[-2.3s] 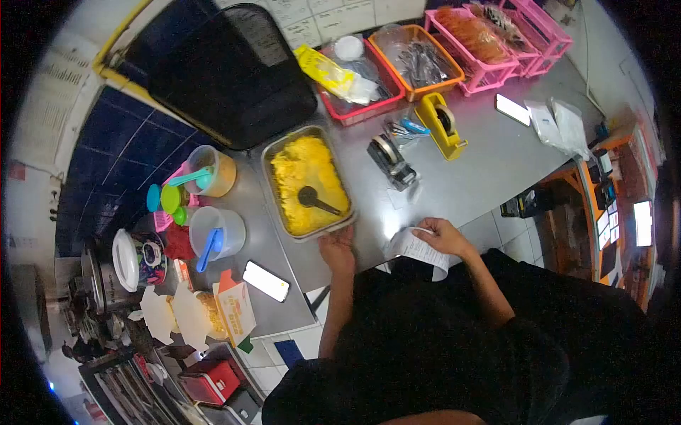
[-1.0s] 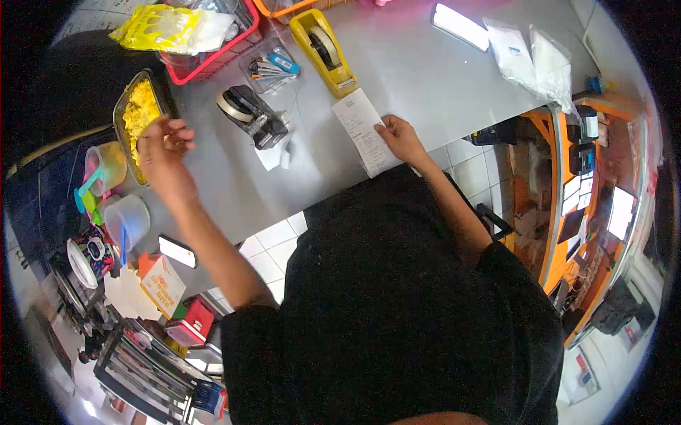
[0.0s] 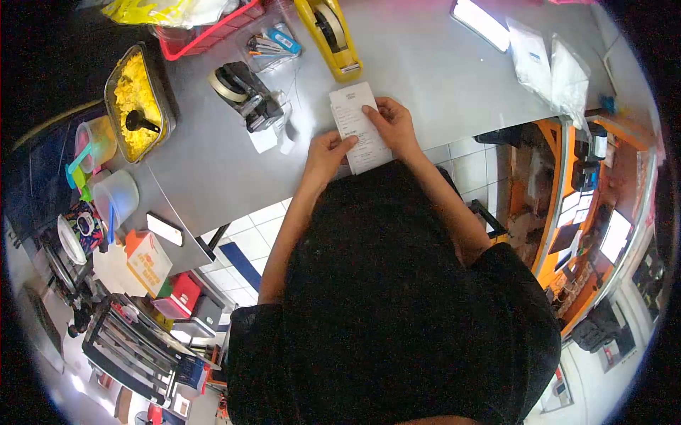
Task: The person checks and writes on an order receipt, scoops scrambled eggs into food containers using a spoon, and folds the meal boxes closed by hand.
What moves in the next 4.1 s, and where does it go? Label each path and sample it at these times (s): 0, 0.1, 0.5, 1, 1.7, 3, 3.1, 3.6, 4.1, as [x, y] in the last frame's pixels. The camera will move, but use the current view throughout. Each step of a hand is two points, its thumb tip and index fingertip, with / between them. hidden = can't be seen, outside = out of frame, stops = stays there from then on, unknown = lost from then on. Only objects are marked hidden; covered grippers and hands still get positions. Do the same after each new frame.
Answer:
short receipt slip: hidden [335, 110] [330, 120] [323, 104] [289, 130] stops
yellow tape dispenser: [330, 37] [330, 37] [330, 37] [330, 37] [326, 22] [330, 39] stops
paper meal box with rice and chicken: [119, 271] [119, 271] [119, 271] [119, 271] [119, 271] [119, 271] [119, 271] [140, 265] [127, 286]
left hand: [352, 136]/[355, 137] [344, 129]/[353, 133] [329, 123]/[346, 124] [339, 116]/[343, 114] [343, 102]/[347, 107] [141, 310]/[141, 304] [147, 286]/[150, 284] [148, 277]/[152, 273] [132, 304]/[133, 301]
right hand: [365, 108]/[366, 106] [367, 108]/[366, 106] [376, 109]/[376, 110] [335, 69]/[360, 43] [332, 69]/[358, 43] [172, 254]/[172, 243] [153, 270]/[152, 262] [124, 246]/[128, 239] [109, 271]/[111, 260]

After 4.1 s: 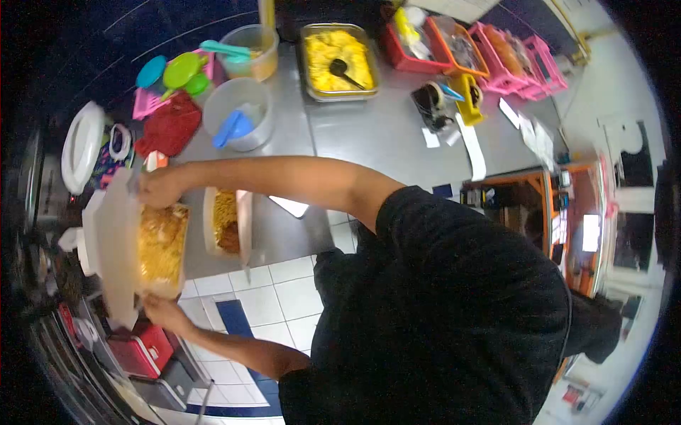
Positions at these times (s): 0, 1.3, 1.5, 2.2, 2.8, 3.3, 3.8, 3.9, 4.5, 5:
paper meal box with rice and chicken: [160, 250] [399, 132] stops
light blue pen: hidden hidden [494, 117] [485, 147] [478, 140] [471, 134] [471, 134] [471, 134] hidden hidden
small sauce sachet: hidden hidden hidden hidden hidden hidden hidden hidden [488, 139] [387, 121]
left hand: [146, 290]/[140, 290] [404, 126]/[396, 123] [465, 156]/[465, 149] [476, 173]/[477, 162] [475, 171]/[478, 161] [471, 166]/[469, 150] [477, 167]/[470, 153] [477, 167]/[471, 152] [484, 140]/[479, 135] [389, 124]/[383, 121]
right hand: [144, 205]/[151, 198] [455, 99]/[454, 100] [498, 123]/[499, 121] [475, 143]/[479, 142] [485, 133]/[487, 131] [527, 96]/[529, 94] [520, 92]/[522, 92] [522, 92]/[524, 93] [491, 143]/[490, 138] [430, 132]/[427, 126]

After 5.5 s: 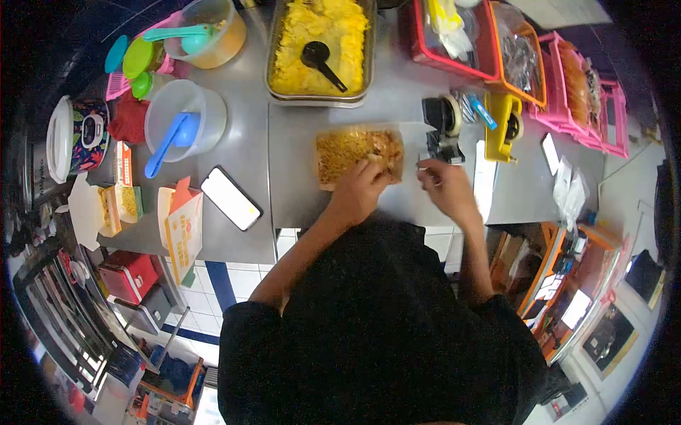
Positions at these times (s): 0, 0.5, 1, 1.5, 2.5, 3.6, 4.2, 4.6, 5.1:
black serving spoon: [320, 62] [316, 57] [323, 38] [320, 49] [313, 81] [366, 145] [339, 45] [332, 60] [332, 60]
small sauce sachet: [338, 156] [330, 158] [323, 159] stops
left hand: [383, 186]/[394, 179] [341, 172]/[340, 165] [236, 138]/[245, 140] [273, 87]/[293, 101] [276, 91]/[295, 98] [253, 151]/[269, 145] [310, 170]/[306, 163] [334, 166]/[333, 155] [485, 208]/[490, 195]
right hand: [424, 174]/[423, 168] [331, 78]/[331, 54] [343, 46]/[329, 24] [338, 54]/[329, 40] [317, 86]/[314, 73] [380, 173]/[379, 148] [360, 73]/[351, 39] [489, 161]/[490, 154] [496, 181]/[498, 180]

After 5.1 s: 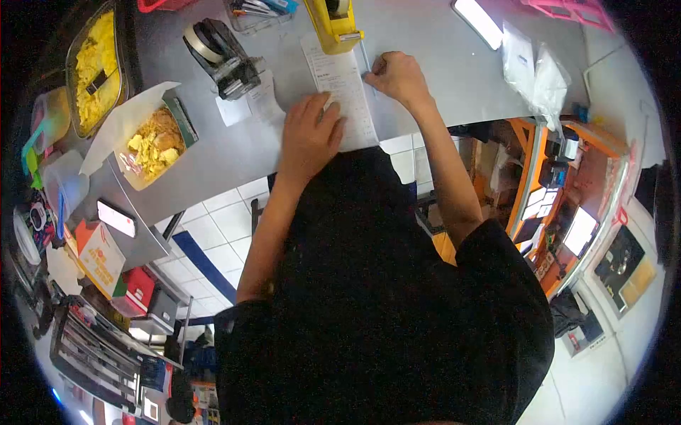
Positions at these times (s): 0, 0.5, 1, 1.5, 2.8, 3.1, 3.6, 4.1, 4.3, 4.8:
light blue pen: [365, 57] [387, 87] [378, 86] [379, 87] [399, 46] [333, 71] stops
left hand: [339, 124]/[335, 103] [343, 126]/[340, 103] [342, 126]/[340, 103] [341, 126]/[340, 103] [326, 141]/[323, 120] [91, 182]/[69, 187] [96, 162]/[98, 156] [100, 163]/[101, 156] [98, 164]/[105, 154] [88, 162]/[104, 139]
right hand: [369, 77]/[377, 74] [358, 82]/[360, 79] [349, 84]/[358, 79] [351, 87]/[360, 83] [394, 57]/[406, 53] [245, 70]/[245, 53] [167, 125]/[175, 116] [136, 101]/[138, 77] [142, 108]/[140, 90] [125, 102]/[137, 95]

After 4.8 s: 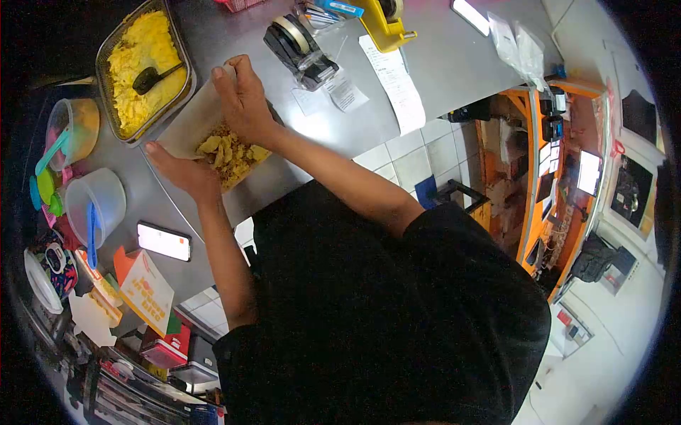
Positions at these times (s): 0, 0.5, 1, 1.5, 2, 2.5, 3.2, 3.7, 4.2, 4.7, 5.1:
paper meal box with rice and chicken: [229, 149] [231, 147] [232, 147] [235, 146] [242, 141] [241, 137] [239, 137] [241, 131] [243, 129] stops
left hand: [151, 149]/[166, 131] [189, 170]/[186, 153] [190, 174]/[194, 164] [199, 173]/[194, 161] [234, 180]/[218, 132] [227, 182]/[220, 127] [234, 180]/[236, 139] [256, 160]/[252, 123] [252, 159]/[251, 124] [259, 156]/[254, 119] [268, 151]/[247, 116]
right hand: [219, 73]/[225, 73] [264, 110]/[259, 95] [267, 101]/[264, 103] [269, 114]/[266, 107] [284, 143]/[286, 127] [268, 153]/[287, 117] [283, 129]/[286, 118] [310, 108]/[308, 106] [408, 25]/[400, 28] [409, 43]/[407, 48] [293, 142]/[289, 142]

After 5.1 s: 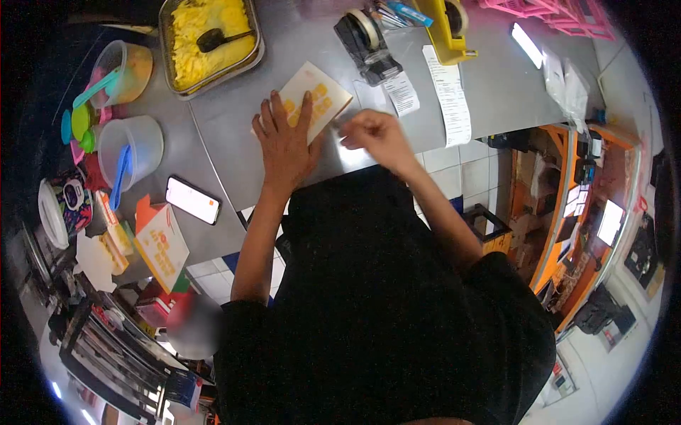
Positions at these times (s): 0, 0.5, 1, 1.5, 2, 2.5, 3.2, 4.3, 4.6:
paper meal box with rice and chicken: [305, 104] [306, 106] [308, 105] [328, 136] [520, 97] stops
paper meal box with rice and chicken: [110, 255] [110, 255] [110, 255] [110, 255] [110, 255] [115, 247] [119, 258] [225, 147] [233, 145]
black serving spoon: [217, 39] [217, 39] [217, 39] [217, 39] [217, 39] [217, 39] [217, 39] [210, 43] [198, 49]
right hand: [349, 128]/[344, 128] [323, 131]/[324, 133] [330, 135]/[318, 124] [355, 150]/[336, 100] [496, 88]/[505, 75] [480, 136]/[495, 133] [447, 208]/[455, 215] [220, 28]/[224, 23] [209, 51]/[213, 36]

